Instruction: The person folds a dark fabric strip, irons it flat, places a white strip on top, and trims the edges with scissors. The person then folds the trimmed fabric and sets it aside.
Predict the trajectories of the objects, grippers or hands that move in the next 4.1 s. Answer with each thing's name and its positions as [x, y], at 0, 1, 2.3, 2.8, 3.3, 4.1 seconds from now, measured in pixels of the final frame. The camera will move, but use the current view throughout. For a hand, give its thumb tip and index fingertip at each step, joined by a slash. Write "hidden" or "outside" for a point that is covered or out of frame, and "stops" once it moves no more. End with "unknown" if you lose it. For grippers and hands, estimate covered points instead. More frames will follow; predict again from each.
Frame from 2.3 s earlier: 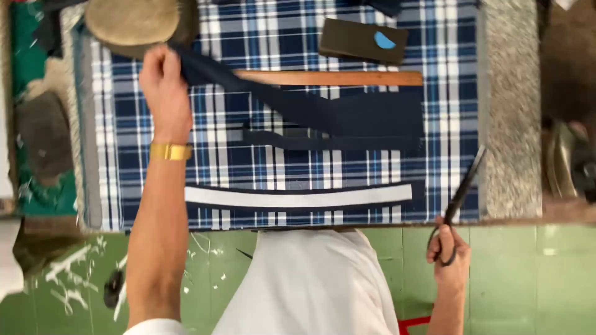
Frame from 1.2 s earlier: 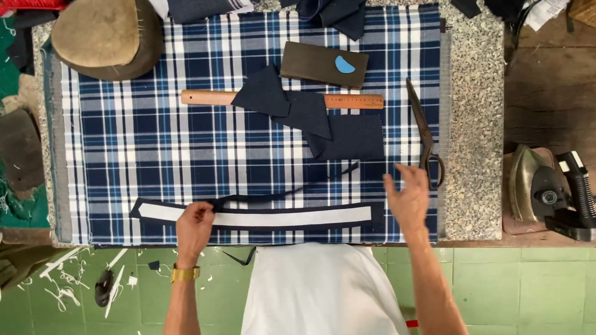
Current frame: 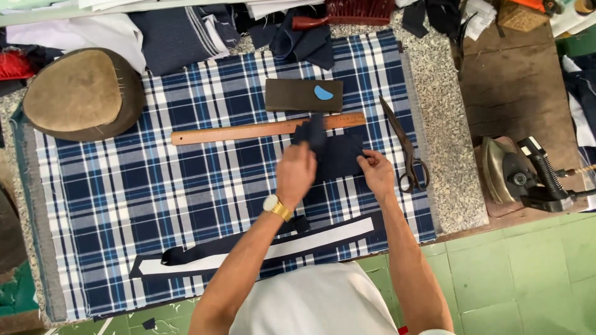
irregular navy fabric offcut: [331, 154] [345, 175] outside outside outside hidden
wide long navy fabric piece: [303, 42] [303, 42] [303, 42] [304, 32] [393, 94] [380, 153]
left hand: [313, 154]/[308, 147] [363, 206]/[363, 201] [285, 176]/[279, 168] [283, 176]/[276, 168] [281, 181]/[276, 172] [216, 273]/[205, 247]
right hand: [358, 157]/[363, 153] [351, 176]/[347, 176] [310, 61]/[312, 47] [309, 35]/[321, 40] [403, 77]/[408, 88] [304, 243]/[303, 221]

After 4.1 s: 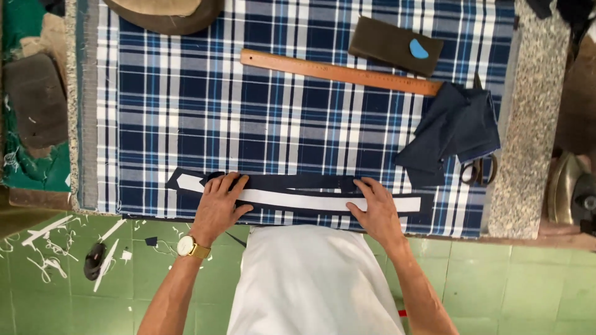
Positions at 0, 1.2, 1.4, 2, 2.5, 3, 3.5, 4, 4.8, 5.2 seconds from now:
narrow navy fabric strip: [279, 181] [205, 88] [196, 84] [163, 72] [174, 73] stops
curved navy band with white interfacing: [298, 201] [250, 65] [210, 69] stops
wide long navy fabric piece: [452, 130] [452, 130] [452, 130] [452, 130] [459, 134] [387, 143] [322, 144] [320, 140] [302, 137] [295, 138]
left hand: [251, 207]/[248, 178] [167, 118]/[147, 94] [187, 103]/[162, 79] [271, 93]/[260, 78] [424, 164]/[414, 159] [298, 174]/[300, 174] [214, 150]/[216, 155] [245, 171]/[225, 157] [183, 162]/[187, 147] [289, 157]/[278, 142]
right hand: [348, 203]/[353, 181] [379, 55]/[388, 21] [398, 122]/[399, 115] [487, 171]/[493, 168] [485, 174]/[494, 156] [482, 163]/[498, 150] [425, 166]/[435, 156] [395, 164]/[406, 160] [356, 129]/[361, 118] [364, 155]/[368, 142]

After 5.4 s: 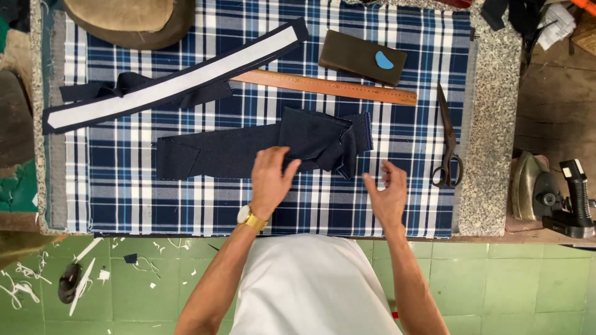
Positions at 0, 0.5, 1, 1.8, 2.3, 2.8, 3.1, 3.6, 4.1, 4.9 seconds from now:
wide long navy fabric piece: [270, 149] [273, 150] [267, 157] [256, 152] [258, 151] [251, 151] [249, 151] [249, 153] [255, 155] [294, 168]
left hand: [300, 161]/[290, 148] [321, 156]/[316, 155] [207, 170]/[196, 159] [357, 174]/[339, 162] [313, 155]/[319, 136] [135, 177]/[136, 172] [140, 172]/[141, 169] [133, 175]/[133, 181] [134, 167]/[125, 168] [171, 149]/[169, 150]
right hand: [366, 175]/[384, 163] [334, 159]/[340, 155] [375, 153]/[379, 149] [374, 153]/[378, 150] [375, 153]/[376, 150] [366, 133]/[368, 130] [364, 133]/[369, 130] [361, 136]/[374, 127] [367, 139]/[372, 147] [409, 171]/[418, 163]

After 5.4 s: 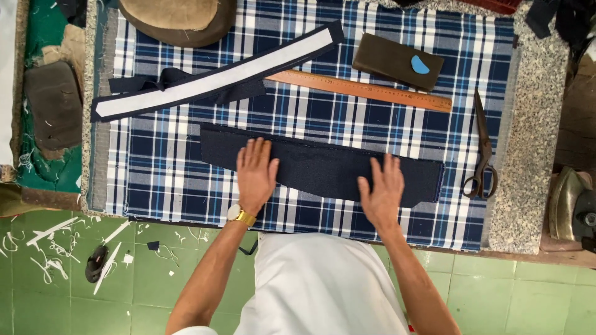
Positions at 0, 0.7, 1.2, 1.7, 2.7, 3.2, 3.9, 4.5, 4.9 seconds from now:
left hand: [278, 158]/[270, 143] [295, 157]/[284, 131] [234, 146]/[228, 130] [224, 134]/[224, 134] [218, 131]/[219, 129] [266, 147]/[238, 128] [282, 162]/[261, 137] [331, 177]/[324, 150] [331, 177]/[324, 151]
right hand: [361, 178]/[372, 159] [325, 179]/[343, 153] [328, 179]/[340, 154] [329, 153]/[333, 145] [326, 146]/[332, 140] [399, 172]/[427, 161] [399, 184]/[431, 167] [387, 194]/[407, 174] [399, 182]/[427, 167]

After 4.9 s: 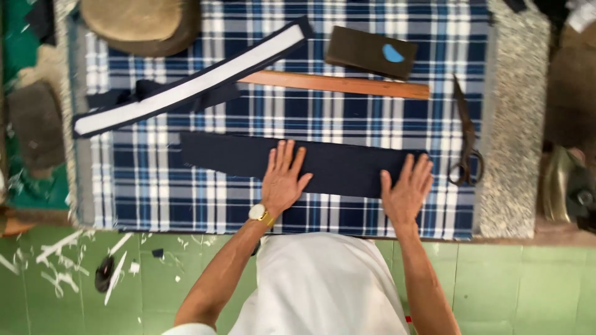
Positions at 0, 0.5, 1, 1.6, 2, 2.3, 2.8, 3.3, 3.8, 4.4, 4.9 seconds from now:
large dark tailor's scissors: [466, 136] [466, 136] [466, 136] [466, 136] [468, 131] [473, 108] stops
left hand: [313, 174]/[303, 148] [301, 175]/[291, 147] [222, 155]/[206, 127] [270, 165]/[260, 134] [278, 165]/[270, 136] [278, 165]/[270, 136] [279, 164]/[269, 135] [277, 164]/[269, 135] [278, 165]/[270, 135] [286, 165]/[273, 136] [273, 191]/[249, 176]
right hand: [383, 173]/[409, 156] [382, 172]/[412, 154] [382, 171]/[412, 154] [316, 182]/[330, 156] [437, 164]/[462, 148] [439, 139]/[468, 122] [344, 182]/[355, 155] [364, 172]/[383, 152] [364, 173]/[384, 153] [588, 199]/outside outside

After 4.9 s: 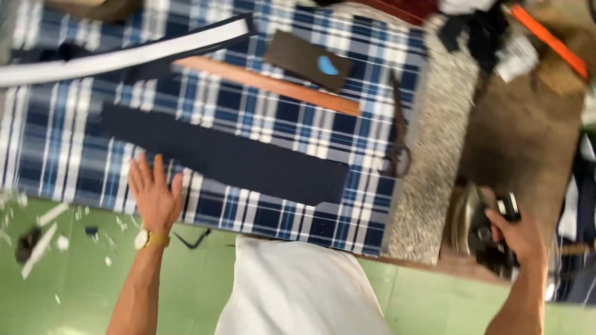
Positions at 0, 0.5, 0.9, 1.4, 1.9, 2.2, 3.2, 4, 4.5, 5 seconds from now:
metal steam iron with black handle: [486, 228] [456, 247] [302, 194] [169, 133] [289, 174] [359, 195] [197, 148] [137, 124] [273, 176] [359, 196]
left hand: [180, 175]/[158, 156] [136, 173]/[109, 157] [135, 144]/[110, 123] [134, 144]/[114, 122] [141, 141]/[119, 116] [168, 136]/[147, 110] [124, 139]/[105, 116] [57, 125]/[43, 109] [130, 125]/[111, 98] [120, 123]/[106, 98]
right hand: [488, 211]/[496, 226] [449, 227]/[463, 244] [248, 185]/[278, 179] [88, 120]/[126, 116] [243, 152]/[273, 157] [339, 166]/[355, 185] [118, 126]/[150, 128] [53, 121]/[91, 123] [230, 154]/[255, 163] [331, 168]/[348, 178]

